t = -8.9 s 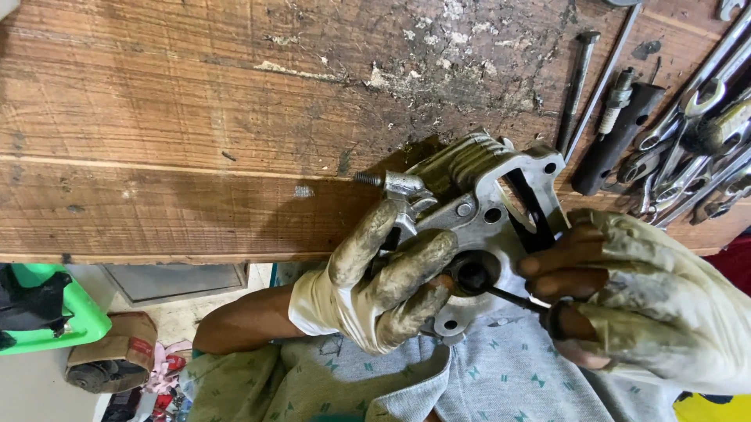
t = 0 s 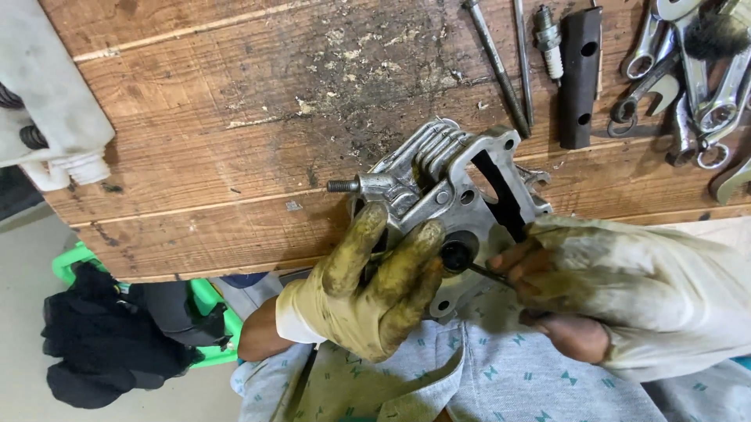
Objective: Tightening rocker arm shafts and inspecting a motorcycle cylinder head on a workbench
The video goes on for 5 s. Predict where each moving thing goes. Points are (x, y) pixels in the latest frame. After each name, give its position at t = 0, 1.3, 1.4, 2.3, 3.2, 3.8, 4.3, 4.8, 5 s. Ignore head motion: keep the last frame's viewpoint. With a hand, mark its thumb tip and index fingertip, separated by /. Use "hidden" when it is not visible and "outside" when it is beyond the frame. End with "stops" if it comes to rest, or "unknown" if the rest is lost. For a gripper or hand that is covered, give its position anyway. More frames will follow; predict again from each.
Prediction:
finned metal cylinder head: (452, 211) (461, 214) (457, 215) (439, 205) (402, 162) (343, 160) (267, 128) (255, 99) (229, 74)
left hand: (447, 275)/(437, 257) (444, 282)/(450, 259) (441, 290)/(448, 260) (428, 276)/(427, 274) (390, 257)/(330, 147) (293, 202)/(260, 107) (197, 154)/(178, 81) (175, 110)/(158, 63) (148, 89)/(147, 42)
right hand: (535, 322)/(519, 280) (557, 276)/(493, 247) (530, 328)/(483, 261) (478, 294)/(449, 250) (463, 207)/(479, 124) (426, 185)/(420, 72) (329, 201)/(298, 17) (326, 156)/outside (336, 145)/(322, 62)

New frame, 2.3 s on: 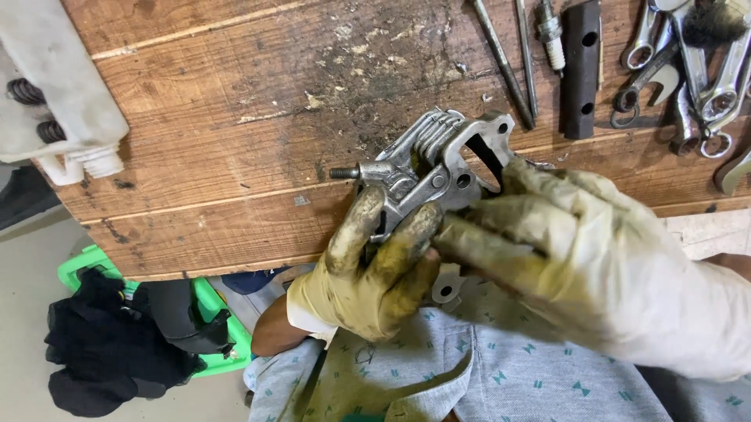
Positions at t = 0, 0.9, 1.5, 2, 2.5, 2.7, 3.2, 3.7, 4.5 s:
finned metal cylinder head: (444, 190) (408, 144) (352, 140) (281, 110) (269, 84) (246, 62) (246, 60) (235, 53) (242, 73)
left hand: (434, 261)/(433, 252) (397, 230)/(340, 126) (305, 176)/(274, 91) (216, 131)/(198, 69) (196, 93)/(180, 53) (173, 72)/(172, 33) (175, 67)/(162, 17) (159, 59)/(159, 6) (179, 79)/(173, 18)
right hand: (484, 279)/(454, 233) (467, 193)/(481, 110) (431, 166)/(424, 56) (338, 181)/(311, 2) (335, 139)/outside (345, 125)/(333, 40) (336, 125)/(317, 97) (293, 133)/(255, 74) (303, 132)/(279, 102)

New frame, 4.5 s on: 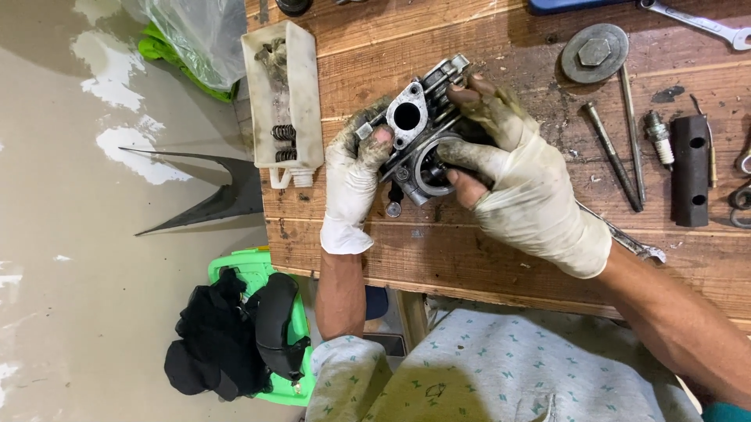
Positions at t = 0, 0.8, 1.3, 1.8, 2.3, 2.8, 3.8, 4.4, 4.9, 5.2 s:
left hand: (389, 130)/(390, 103) (394, 139)/(389, 110) (393, 140)/(389, 111) (392, 139)/(391, 110) (393, 140)/(391, 110) (392, 142)/(392, 111) (393, 144)/(391, 113) (395, 145)/(392, 114) (398, 150)/(393, 120) (400, 154)/(396, 122)
right hand: (448, 168)/(442, 147) (455, 169)/(456, 156) (460, 169)/(454, 157) (456, 172)/(454, 161) (457, 173)/(454, 162) (458, 173)/(455, 162) (459, 173)/(455, 162) (446, 182)/(454, 159) (436, 174)/(443, 168) (441, 174)/(445, 170)

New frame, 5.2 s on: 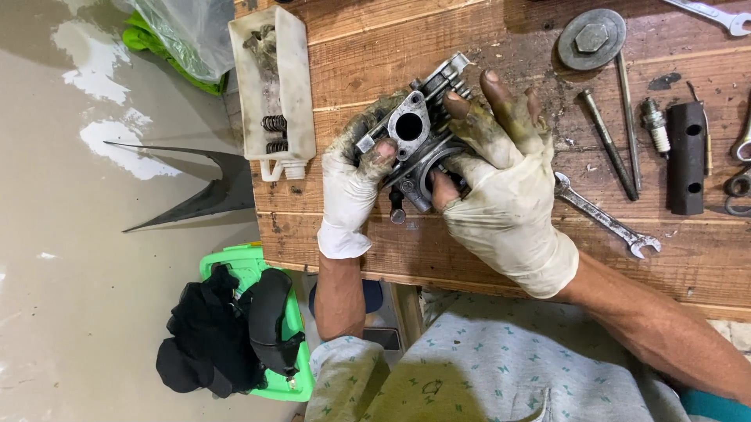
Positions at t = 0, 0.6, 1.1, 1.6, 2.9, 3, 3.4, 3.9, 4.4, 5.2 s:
finned metal cylinder head: (419, 135) (421, 135) (421, 134) (422, 136) (453, 160) (455, 159) (449, 161) (453, 161) (452, 162) (459, 171)
dark engine valve: hidden hidden hidden hidden hidden hidden hidden hidden (406, 157) (342, 129)
left hand: (395, 143)/(390, 111) (394, 142)/(387, 110) (394, 142)/(385, 110) (395, 145)/(388, 112) (455, 197)/(405, 153) (457, 198)/(403, 152) (434, 223)/(395, 153) (412, 168)/(413, 138) (394, 159)/(402, 136) (335, 130)/(336, 121)
right hand: (437, 164)/(441, 160) (456, 170)/(454, 152) (453, 169)/(453, 154) (456, 176)/(452, 158) (507, 200)/(496, 171) (509, 190)/(498, 169) (494, 187)/(493, 179) (491, 181)/(491, 180) (490, 182)/(487, 177) (496, 196)/(491, 190)

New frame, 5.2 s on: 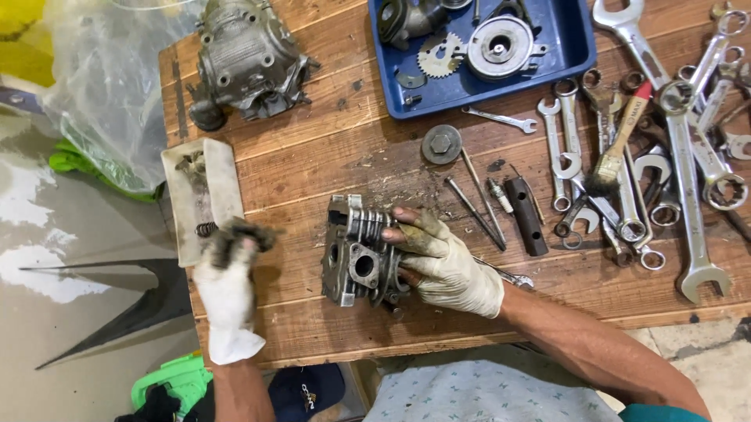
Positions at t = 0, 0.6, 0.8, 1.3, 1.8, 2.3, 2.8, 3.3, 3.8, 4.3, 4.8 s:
finned metal cylinder head: (361, 253) (373, 255) (374, 252) (379, 253) (365, 249) (365, 252) (361, 252) (363, 251) (361, 258) (367, 259) (369, 253)
dark engine valve: (265, 232) (347, 172) (374, 152) (442, 101) stops
left hand: (259, 234)/(260, 226) (434, 82)/(428, 62) (445, 82)/(440, 64) (435, 96)/(433, 69) (349, 294)/(327, 238) (369, 305)/(323, 260) (355, 301)/(322, 255) (357, 281)/(321, 251) (364, 287)/(319, 253) (360, 273)/(325, 245) (360, 271)/(328, 242)
right hand: (392, 269)/(389, 265) (397, 267)/(396, 262) (399, 263)/(399, 260) (397, 264)/(395, 259) (394, 270)/(398, 264) (412, 268)/(414, 262) (435, 351)/(398, 315) (407, 264)/(403, 249) (387, 263)/(387, 245) (386, 266)/(384, 250) (391, 269)/(384, 250)

